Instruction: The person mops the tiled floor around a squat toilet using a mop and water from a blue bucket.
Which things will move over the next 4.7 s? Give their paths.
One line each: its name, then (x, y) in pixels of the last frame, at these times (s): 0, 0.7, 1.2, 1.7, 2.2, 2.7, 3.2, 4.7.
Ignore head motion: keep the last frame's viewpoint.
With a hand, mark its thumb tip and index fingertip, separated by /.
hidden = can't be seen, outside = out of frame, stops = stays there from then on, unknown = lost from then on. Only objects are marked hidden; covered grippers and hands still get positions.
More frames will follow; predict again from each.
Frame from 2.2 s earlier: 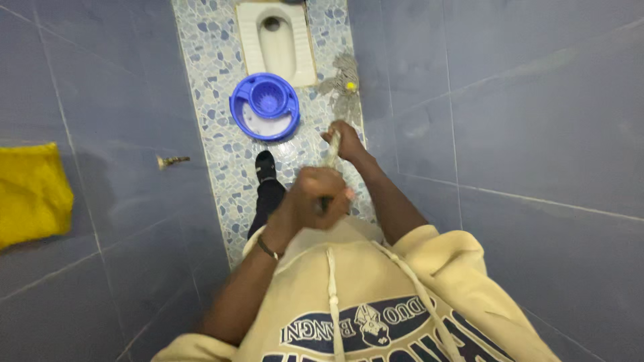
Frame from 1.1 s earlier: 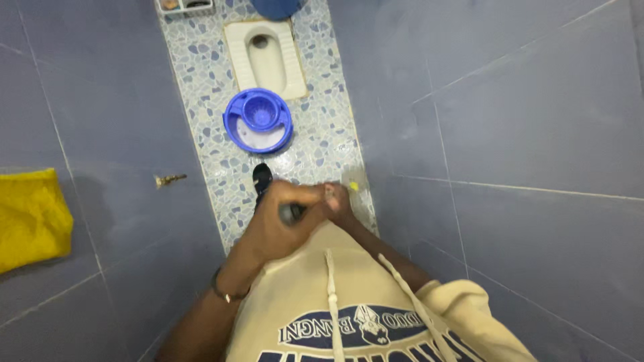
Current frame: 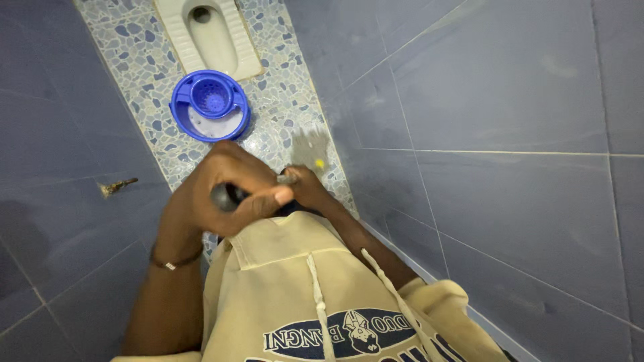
long-handled grey string mop: (286, 180) (317, 193) (295, 142) (281, 162) (288, 185) (288, 141) (264, 160) (280, 160)
left hand: (280, 201)/(233, 218) (360, 269)/(317, 274) (322, 187)/(302, 200) (243, 102)/(238, 143) (265, 183)/(261, 191) (325, 207)/(305, 217) (204, 135)/(186, 175) (280, 208)/(239, 220)
right hand: (283, 183)/(287, 181) (310, 170)/(311, 172) (282, 129)/(293, 133) (283, 167)/(288, 173) (284, 179)/(289, 186) (272, 135)/(284, 136) (268, 170)/(277, 169) (269, 153)/(285, 158)

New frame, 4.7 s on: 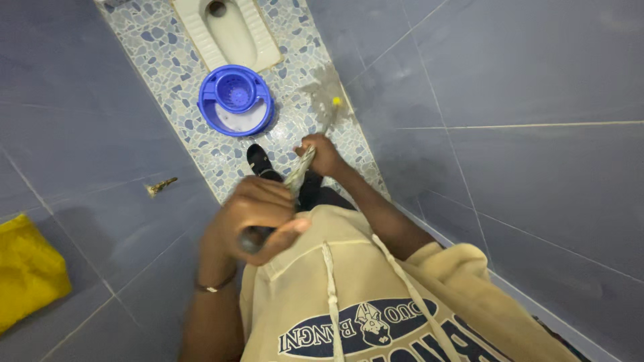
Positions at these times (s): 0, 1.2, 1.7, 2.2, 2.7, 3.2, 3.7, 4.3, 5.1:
long-handled grey string mop: (305, 162) (337, 174) (307, 154) (324, 180) (336, 182) (324, 153) (328, 188) (326, 191) (303, 150)
left hand: (307, 224)/(266, 237) (388, 292)/(342, 285) (321, 223)/(280, 233) (295, 153)/(284, 184) (387, 277)/(345, 280) (371, 237)/(340, 240) (317, 190)/(283, 206) (344, 270)/(301, 271) (324, 214)/(285, 219)
right hand: (294, 151)/(311, 154) (320, 153)/(331, 165) (293, 143)/(311, 147) (328, 185)/(332, 187) (321, 165)/(332, 175) (306, 143)/(322, 148) (327, 195)/(333, 196) (317, 177)/(326, 184) (288, 145)/(305, 150)

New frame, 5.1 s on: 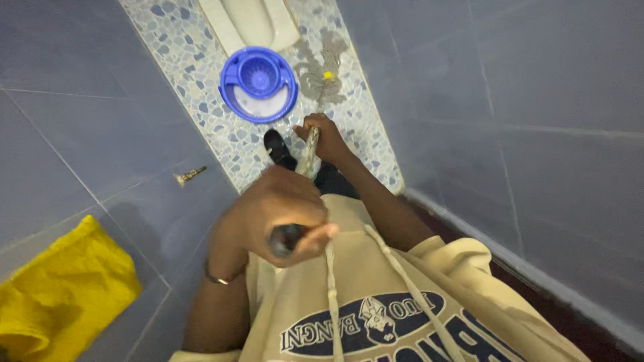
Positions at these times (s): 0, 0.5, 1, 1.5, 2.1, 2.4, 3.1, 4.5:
long-handled grey string mop: (312, 144) (329, 163) (343, 177) (327, 146) (332, 170) (343, 189) (330, 147) (363, 178)
left hand: (334, 232)/(290, 234) (319, 152)/(296, 171) (366, 275)/(346, 264) (369, 251)/(333, 248) (305, 159)/(279, 175) (338, 217)/(315, 222) (367, 242)/(343, 243) (396, 314)/(380, 303)
right hand: (295, 131)/(314, 137) (330, 164)/(332, 166) (328, 161)/(340, 169) (304, 129)/(316, 136) (329, 168)/(336, 173) (340, 171)/(342, 180) (305, 131)/(319, 134) (339, 145)/(346, 156)

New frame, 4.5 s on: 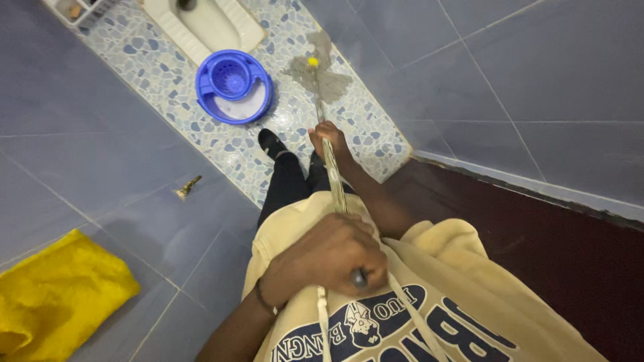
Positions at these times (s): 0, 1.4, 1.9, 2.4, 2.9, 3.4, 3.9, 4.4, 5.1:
long-handled grey string mop: (329, 156) (305, 166) (244, 130) (201, 100) (235, 81) outside outside outside outside
left hand: (376, 279)/(356, 272) (317, 280)/(292, 281) (282, 238)/(259, 243) (286, 168)/(263, 173) (302, 128)/(301, 117) (289, 40)/(280, 40) outside outside outside
right hand: (309, 130)/(319, 139) (303, 142)/(315, 152) (254, 110)/(252, 111) (282, 109)/(277, 110) (254, 147)/(269, 163) (230, 15)/(242, 48) outside outside outside

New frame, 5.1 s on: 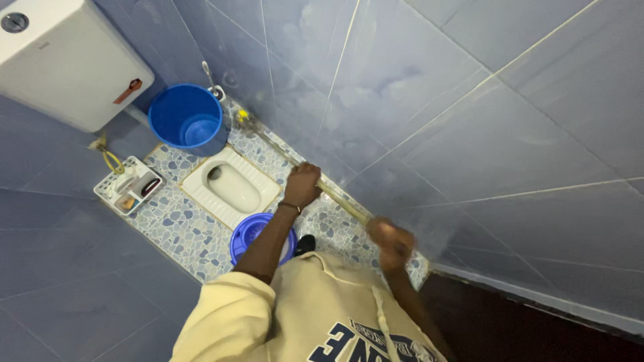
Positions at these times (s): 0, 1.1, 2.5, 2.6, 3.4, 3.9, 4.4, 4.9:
long-handled grey string mop: (324, 185) (412, 274) (301, 204) (323, 216) (414, 285) (336, 207) (314, 211) (427, 262)
left hand: (322, 186)/(320, 177) (405, 278)/(403, 272) (303, 196)/(297, 189) (327, 211)/(318, 211) (415, 292)/(400, 289) (331, 203)/(328, 203) (308, 205)/(302, 203) (415, 268)/(409, 264)
right hand: (385, 228)/(378, 238) (465, 321)/(462, 349) (312, 238)/(325, 254) (339, 256)/(353, 277) (514, 348)/outside (386, 244)/(379, 259) (326, 250)/(344, 267) (483, 286)/(479, 311)

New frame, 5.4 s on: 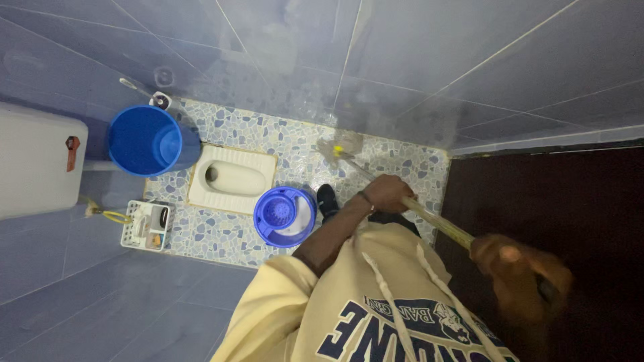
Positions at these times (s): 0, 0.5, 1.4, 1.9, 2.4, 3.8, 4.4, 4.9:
long-handled grey string mop: (411, 203) (298, 171) (399, 199) (386, 201) (304, 170) (377, 194) (284, 166) (209, 180)
left hand: (408, 208)/(409, 203) (303, 180)/(300, 164) (405, 199)/(401, 196) (385, 201)/(391, 198) (307, 172)/(304, 158) (391, 192)/(390, 187) (300, 159)/(297, 155) (236, 221)/(231, 197)
right hand: (445, 258)/(446, 280) (332, 201)/(340, 212) (415, 239)/(423, 262) (458, 256)/(451, 284) (347, 203)/(352, 213) (437, 228)/(433, 258) (319, 210)/(314, 202) (241, 182)/(247, 178)

